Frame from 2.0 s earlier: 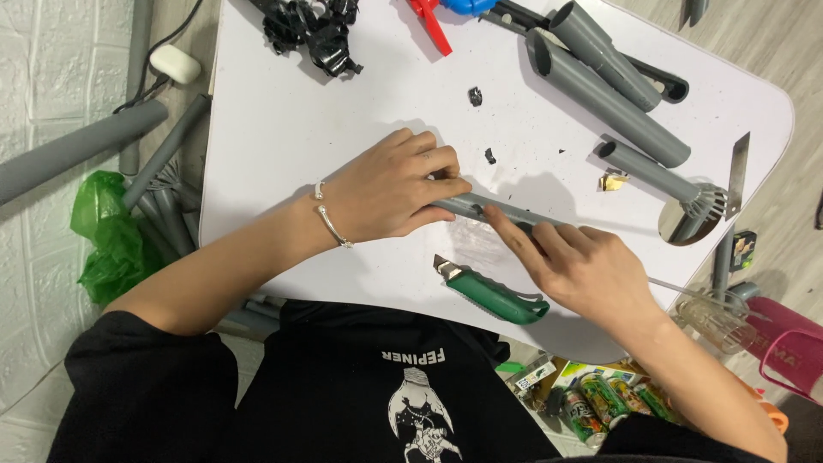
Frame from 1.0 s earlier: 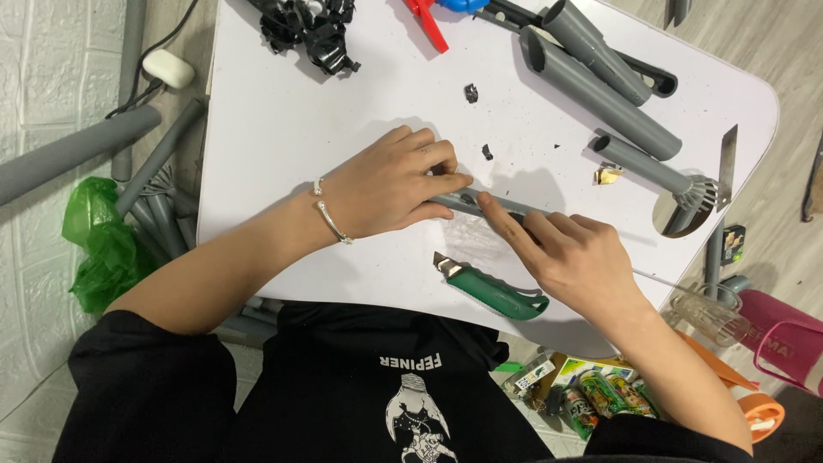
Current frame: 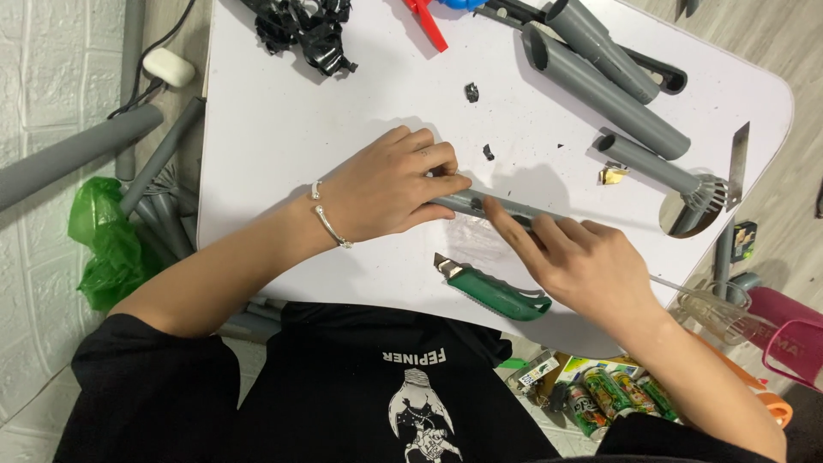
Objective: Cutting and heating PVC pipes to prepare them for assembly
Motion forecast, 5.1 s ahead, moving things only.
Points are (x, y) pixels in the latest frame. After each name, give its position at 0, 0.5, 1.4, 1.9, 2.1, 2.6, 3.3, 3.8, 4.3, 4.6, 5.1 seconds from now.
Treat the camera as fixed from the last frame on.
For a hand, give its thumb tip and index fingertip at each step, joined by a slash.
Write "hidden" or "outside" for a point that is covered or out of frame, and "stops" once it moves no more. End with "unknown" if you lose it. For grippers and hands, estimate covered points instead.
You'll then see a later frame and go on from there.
long metal hacksaw blade: (602, 257) (588, 253) (643, 265) (625, 258) (598, 256) (632, 271) (614, 258) (599, 258) (619, 262) (628, 261) (597, 249)
right hand: (541, 230)/(491, 207) (533, 223)/(478, 199) (531, 232)/(532, 205) (536, 229)/(537, 228) (537, 229)/(535, 228) (540, 229)/(536, 231) (520, 224)/(531, 235) (521, 230)/(538, 244) (520, 230)/(533, 240) (528, 228)/(526, 229) (526, 225)/(517, 217)

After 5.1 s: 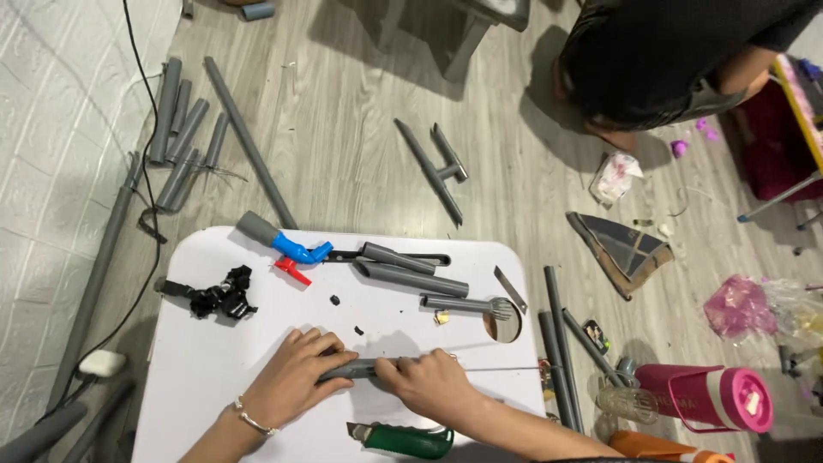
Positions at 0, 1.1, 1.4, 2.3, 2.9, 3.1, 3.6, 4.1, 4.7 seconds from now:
straight gray PVC pipe: (361, 368) (358, 358) (352, 358) (350, 365) (370, 359) (372, 352) (363, 347) (357, 350) (357, 350)
long metal hacksaw blade: (457, 369) (471, 371) (468, 362) (464, 359) (442, 341) (449, 332) (467, 335) (374, 404) (320, 406)
left hand: (353, 383)/(357, 361) (329, 375)/(335, 348) (328, 374)/(336, 347) (339, 372)/(342, 349) (344, 371)/(347, 350) (339, 369)/(341, 348) (345, 361)/(342, 339) (366, 373)/(386, 366) (346, 381)/(346, 403)
right hand: (402, 372)/(392, 368) (443, 377)/(436, 352) (473, 395)/(465, 367) (568, 413)/(568, 395) (477, 369)/(474, 352) (489, 362)/(478, 346) (491, 373)/(486, 372) (371, 418)/(372, 421) (432, 372)/(447, 352)

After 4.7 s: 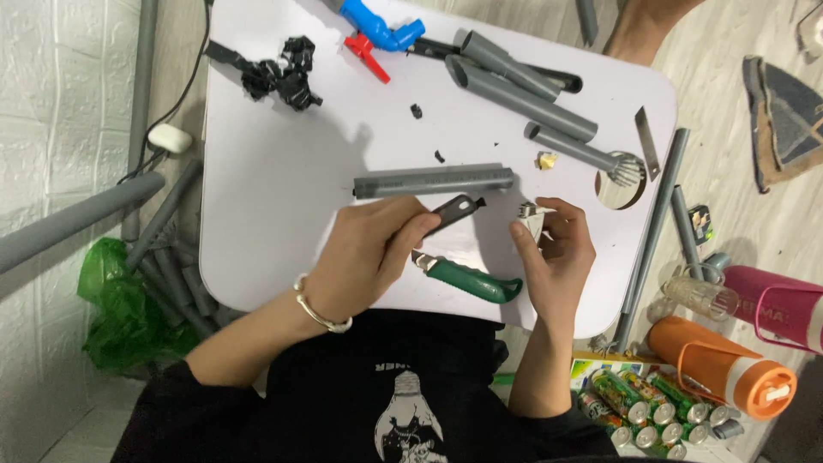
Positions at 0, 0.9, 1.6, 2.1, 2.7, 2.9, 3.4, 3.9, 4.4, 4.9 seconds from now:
long metal hacksaw blade: (392, 235) (323, 253) stops
green utility knife: (468, 279) (463, 280) (433, 273) (398, 243) (402, 259) (401, 262) (399, 268) (398, 271) (406, 264) (435, 289)
silver-white lighter: (531, 225) (506, 286) (481, 277) (492, 258) (486, 276) (484, 279) (482, 285) (484, 286) (486, 286) (502, 301)
left hand: (429, 216)/(424, 239) (403, 232)/(411, 226) (448, 299)/(450, 255) (392, 259)/(400, 222) (409, 281)/(432, 244) (407, 282)/(431, 247) (407, 288)/(429, 257) (409, 291)/(429, 259) (409, 282)/(428, 248) (459, 313)/(474, 283)
right hand: (519, 227)/(544, 208) (467, 297)/(478, 264) (472, 276)/(474, 254) (491, 271)/(483, 249) (497, 274)/(466, 276) (497, 277)/(463, 277) (500, 282)/(461, 282) (498, 280)/(466, 286) (500, 282)/(468, 289) (516, 307)/(479, 299)

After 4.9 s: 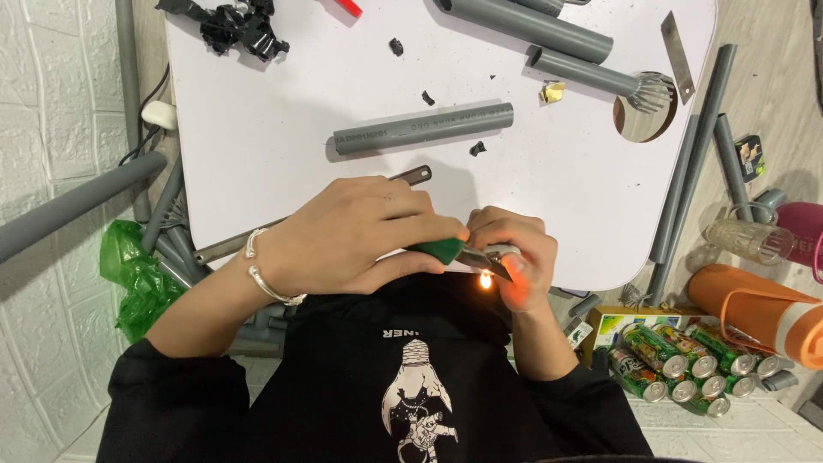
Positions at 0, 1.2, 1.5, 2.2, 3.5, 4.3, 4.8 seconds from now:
green utility knife: (422, 244) (399, 268) (400, 266) (399, 265) (397, 263) (399, 262) (401, 240)
silver-white lighter: (502, 253) (520, 285) (520, 284) (519, 283) (518, 278) (517, 276) (526, 249)
left hand: (440, 266)/(457, 233) (430, 294)/(453, 259) (430, 293)/(452, 258) (429, 293)/(452, 258) (433, 293)/(453, 256) (435, 290)/(455, 253) (432, 247)/(457, 241)
right hand: (507, 255)/(471, 252) (530, 294)/(498, 261) (532, 295)/(498, 259) (530, 291)/(496, 255) (528, 287)/(498, 253) (526, 283)/(496, 253) (538, 249)/(501, 230)

